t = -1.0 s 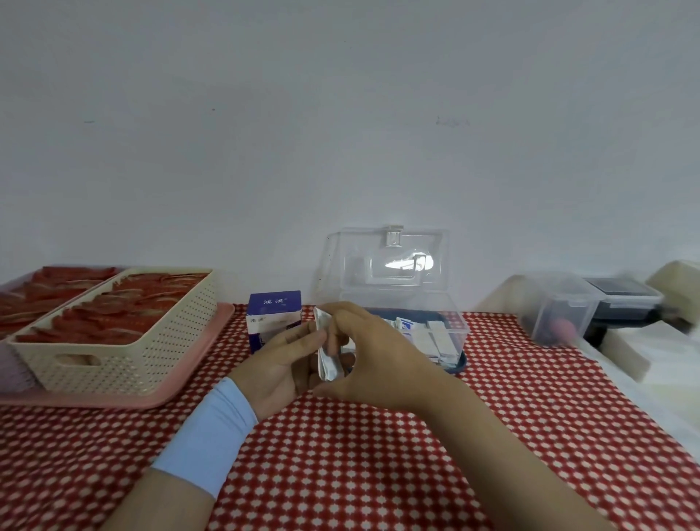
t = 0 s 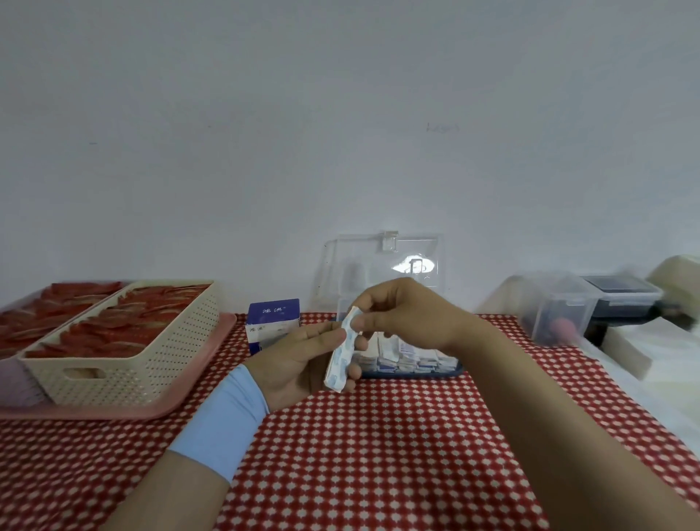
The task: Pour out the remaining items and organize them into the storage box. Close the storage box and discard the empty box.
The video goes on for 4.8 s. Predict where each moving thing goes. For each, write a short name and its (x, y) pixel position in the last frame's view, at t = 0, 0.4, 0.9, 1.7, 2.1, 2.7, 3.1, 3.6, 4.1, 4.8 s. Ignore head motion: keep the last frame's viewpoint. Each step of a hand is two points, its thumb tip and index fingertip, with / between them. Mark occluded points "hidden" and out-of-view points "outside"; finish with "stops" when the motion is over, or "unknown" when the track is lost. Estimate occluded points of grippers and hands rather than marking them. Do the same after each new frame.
bunch of white wrapped bandages: (343, 350) (403, 281) (391, 332) hidden hidden hidden hidden hidden hidden hidden
left hand: (347, 332)/(365, 332) (379, 291)/(378, 304) (375, 317)/(383, 315) (392, 343)/(382, 352) (405, 342)/(405, 345) (399, 339)/(408, 329) (336, 277)/(323, 258) (352, 253)/(341, 232) (370, 323)/(370, 291) (382, 332)/(378, 303)
right hand: (357, 319)/(350, 324) (415, 262)/(414, 268) (387, 312)/(387, 314) (420, 302)/(420, 304) (424, 320)/(425, 314) (416, 309)/(416, 308) (440, 283)/(453, 248) (444, 262)/(443, 251) (442, 328)/(431, 290) (388, 336)/(387, 297)

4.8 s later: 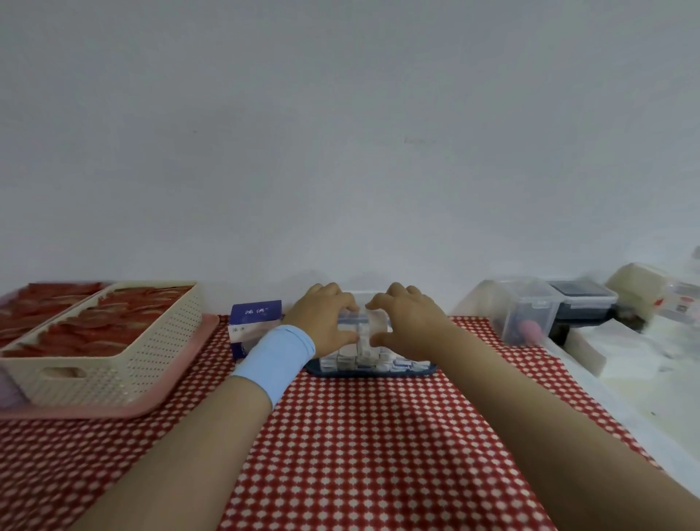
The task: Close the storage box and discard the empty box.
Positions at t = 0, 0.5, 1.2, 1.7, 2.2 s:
purple and white bandage carton: (255, 330) (255, 330) (254, 313) (467, 298) outside
left hand: (360, 332)/(357, 305) (274, 299)/(276, 281) (235, 280)/(230, 271) (441, 242)/(428, 230) outside
right hand: (366, 336)/(366, 299) (305, 302)/(302, 285) (271, 289)/(269, 291) (511, 266)/(514, 239) outside

